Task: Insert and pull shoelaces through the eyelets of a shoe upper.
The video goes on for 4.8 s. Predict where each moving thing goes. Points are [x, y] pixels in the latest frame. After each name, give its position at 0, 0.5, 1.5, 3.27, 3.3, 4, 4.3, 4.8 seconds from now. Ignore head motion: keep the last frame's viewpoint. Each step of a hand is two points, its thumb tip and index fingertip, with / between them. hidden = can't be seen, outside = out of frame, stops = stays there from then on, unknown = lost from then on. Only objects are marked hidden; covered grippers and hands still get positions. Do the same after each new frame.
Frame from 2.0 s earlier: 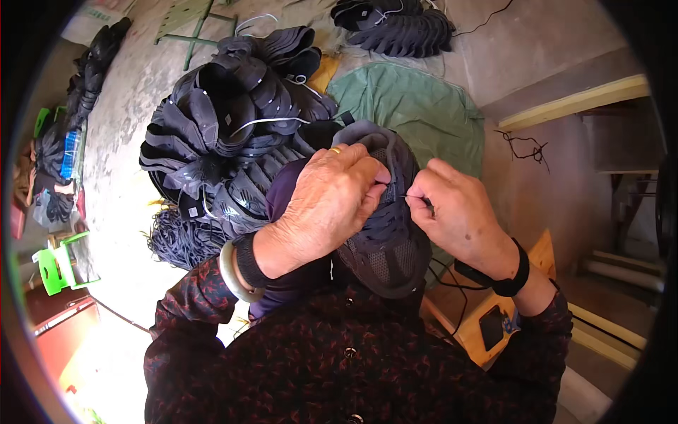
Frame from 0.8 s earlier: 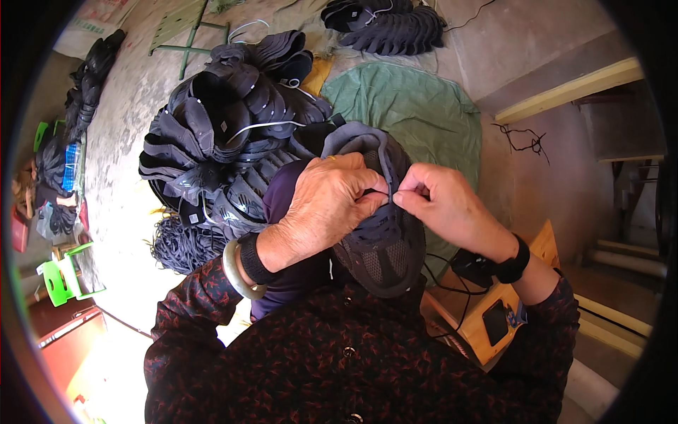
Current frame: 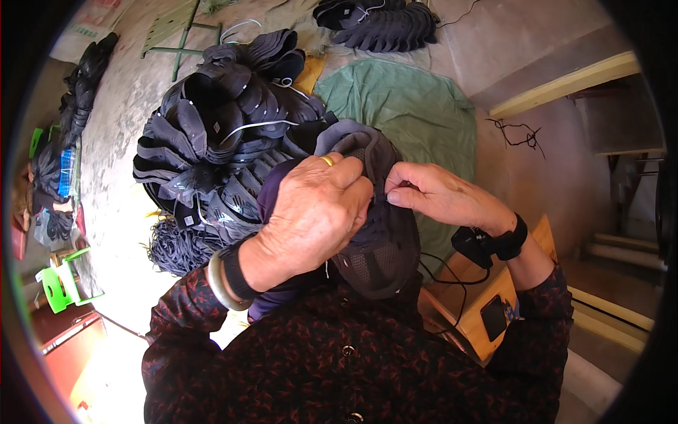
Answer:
dark gray shoe upper: [375, 214] [366, 210] [367, 207] [358, 210] [355, 210] [299, 243] [343, 213] [347, 211]
flat dark gray shoelace: [374, 220] [353, 211] [361, 211] [339, 210] [336, 210] [287, 248] [374, 191] [380, 191]
left hand: [355, 202]/[359, 198] [158, 198]/[156, 198] [318, 197]/[306, 191] [139, 227]/[147, 238] [132, 228]/[141, 240] [112, 157]/[150, 182] [294, 168]/[302, 161] [324, 166]/[319, 157]
right hand: [389, 197]/[394, 193] [397, 186]/[394, 186] [417, 188]/[410, 178] [394, 198]/[395, 169] [397, 194]/[397, 169] [522, 107]/[489, 145] [637, 120]/[635, 118] [598, 145]/[589, 136]

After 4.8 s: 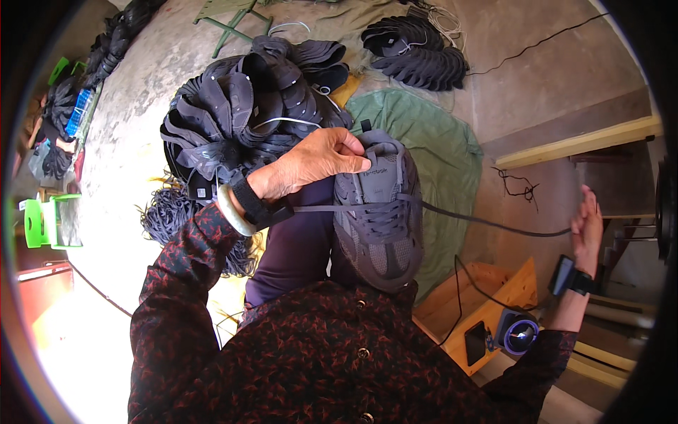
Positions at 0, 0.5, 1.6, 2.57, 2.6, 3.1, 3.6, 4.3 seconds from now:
left hand: [370, 167]/[362, 159] [373, 166]/[365, 159] [376, 166]/[370, 159] [378, 168]/[371, 160] [377, 168]/[371, 160] [379, 166]/[371, 159] [362, 167]/[356, 158] [372, 196]/[372, 186]
right hand: [589, 196]/[582, 188] [407, 201]/[405, 195] [406, 207]/[409, 197] [406, 196]/[411, 191] [406, 195]/[411, 191] [402, 190]/[404, 192] [405, 190]/[407, 180] [396, 192]/[404, 181]

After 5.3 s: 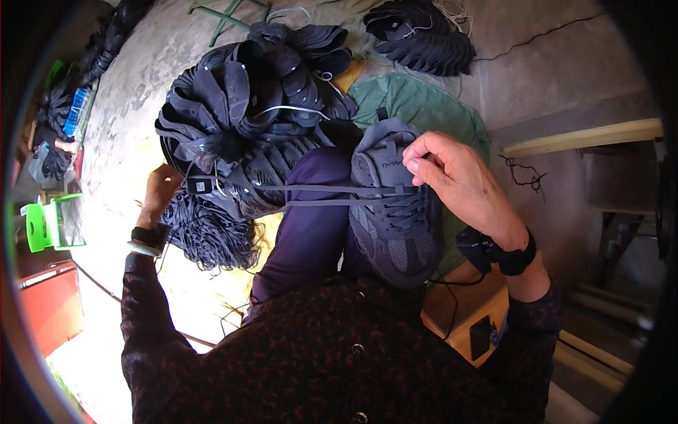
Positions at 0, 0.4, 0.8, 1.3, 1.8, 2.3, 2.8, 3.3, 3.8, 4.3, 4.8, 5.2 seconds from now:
dark gray shoe upper: [395, 204] [395, 204] [396, 204] [399, 238] [398, 204] [397, 206] [398, 214] [399, 221] [395, 213] stops
flat dark gray shoelace: [381, 199] [386, 203] [379, 202] [342, 241] [373, 202] [372, 206] [380, 205] stops
left hand: [178, 174]/[179, 178] [350, 208]/[354, 193] [299, 213]/[295, 215] [329, 256]/[317, 256] [273, 256]/[272, 248] [246, 254]/[245, 251] [370, 207]/[374, 191] [372, 215]/[375, 211] [367, 210]/[366, 211] [372, 209]/[366, 213] [373, 204]/[369, 204] [374, 213]/[365, 212]
right hand: [413, 164]/[413, 166] [403, 184]/[405, 182] [392, 177]/[392, 176] [322, 229]/[282, 188] [406, 181]/[403, 180] [425, 187]/[429, 186] [389, 201]/[391, 194] [384, 211]/[388, 198] [397, 201]/[403, 201] [399, 203]/[401, 198] [399, 204]/[401, 201] [393, 198]/[394, 195]

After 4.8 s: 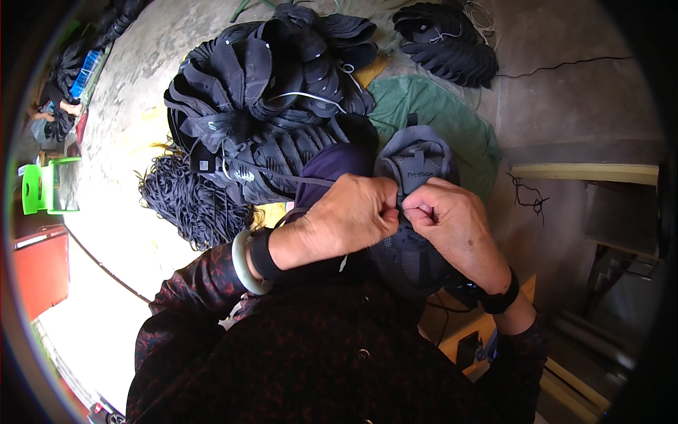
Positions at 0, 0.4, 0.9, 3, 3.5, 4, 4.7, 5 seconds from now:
dark gray shoe upper: [408, 223] [405, 221] [411, 215] [425, 216] [491, 275] [504, 291] [475, 262] [484, 255]
flat dark gray shoelace: [402, 213] [399, 216] [405, 215] hidden [430, 195] [386, 192] [406, 211] [415, 215]
left hand: [390, 211]/[386, 211] [390, 221]/[380, 218] [375, 208]/[368, 204] [418, 194]/[441, 169] [630, 212]/[602, 225] unknown
right hand: [417, 215]/[419, 212] [411, 208]/[413, 205] [444, 206]/[445, 204] unknown

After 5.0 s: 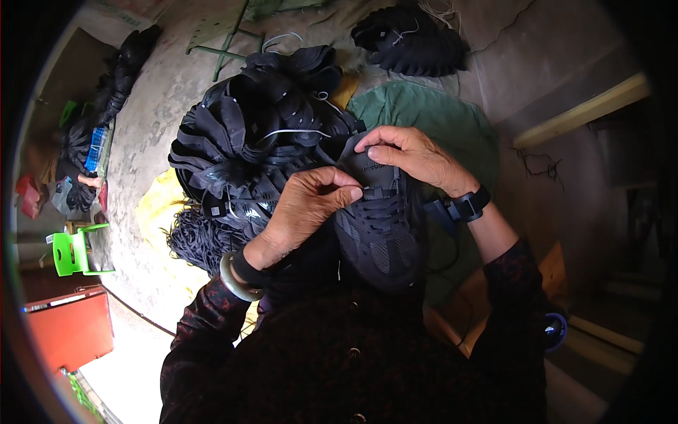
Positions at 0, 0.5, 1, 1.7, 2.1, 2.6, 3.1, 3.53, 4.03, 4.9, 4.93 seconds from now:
dark gray shoe upper: [381, 213] [385, 214] [371, 219] [366, 216] [363, 214] [368, 215] stops
flat dark gray shoelace: [376, 207] [374, 214] [365, 221] [365, 219] [363, 217] [365, 218] [363, 214] [367, 206] [366, 210] [381, 204] [380, 204]
left hand: [359, 193]/[355, 190] [357, 201]/[353, 196] [345, 215]/[344, 211] [350, 209]/[346, 207] [340, 210]/[338, 204] [350, 210]/[345, 207] [351, 207]/[346, 204] [350, 207]/[345, 204] [351, 206]/[346, 202] [322, 209]/[321, 190] [319, 209]/[318, 190]
right hand: [371, 155]/[360, 151] [367, 163]/[355, 157] [351, 175]/[340, 168] [348, 169]/[338, 164] [375, 181]/[372, 170] [375, 202]/[376, 192] [373, 199]/[375, 193] [417, 174]/[413, 171] [379, 192]/[371, 184] [612, 138]/[607, 132] [610, 137]/[605, 131]

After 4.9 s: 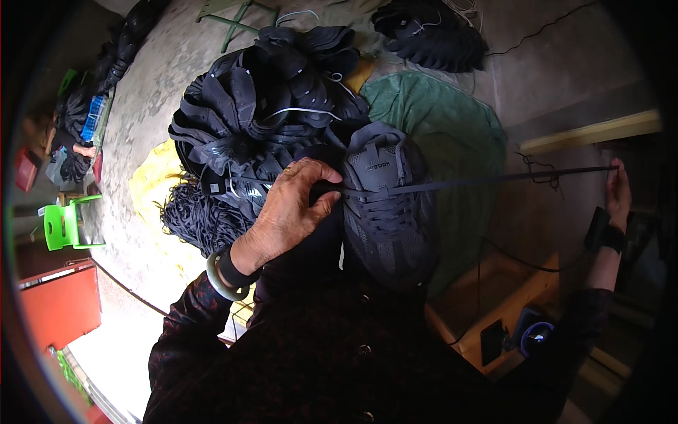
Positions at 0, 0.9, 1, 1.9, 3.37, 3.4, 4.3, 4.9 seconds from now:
flat dark gray shoelace: [392, 196] [389, 197] [390, 196] [396, 204] [401, 204] [402, 204] [376, 197] [381, 194]
left hand: [334, 197]/[336, 177] [304, 199]/[303, 197] [288, 201]/[287, 200] [379, 181]/[380, 169] [392, 187]/[397, 177] [393, 187]/[397, 177] [185, 157]/[185, 160] [256, 183]/[258, 175]
right hand: [620, 164]/[616, 157] [594, 146]/[591, 141] [581, 146]/[579, 139] [426, 187]/[425, 184] [419, 186]/[425, 191] [418, 184]/[426, 190] [419, 183]/[421, 186] [438, 189]/[440, 188]

